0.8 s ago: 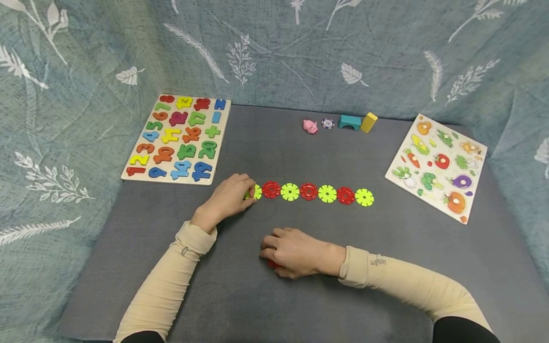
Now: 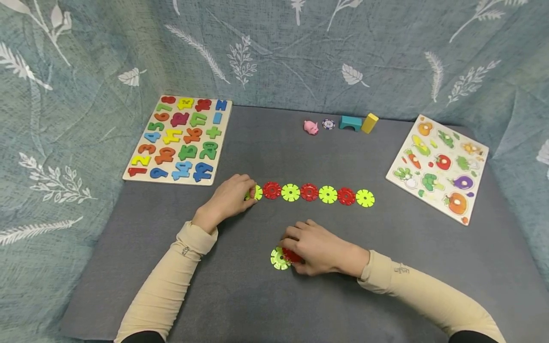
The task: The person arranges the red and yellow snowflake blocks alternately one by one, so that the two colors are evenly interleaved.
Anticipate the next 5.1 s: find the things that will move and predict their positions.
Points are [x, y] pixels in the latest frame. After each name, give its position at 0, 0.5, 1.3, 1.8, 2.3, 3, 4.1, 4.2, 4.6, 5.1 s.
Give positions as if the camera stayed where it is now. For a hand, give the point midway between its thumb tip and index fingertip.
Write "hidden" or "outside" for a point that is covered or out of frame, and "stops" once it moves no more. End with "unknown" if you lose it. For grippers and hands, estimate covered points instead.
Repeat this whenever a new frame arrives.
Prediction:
red snowflake block: [293, 253] [330, 237] [384, 217] [388, 202] stops
right hand: [275, 252] [311, 237] [365, 217] [369, 203] [365, 198] [358, 201] [274, 255] [271, 258] [273, 263] [270, 264]

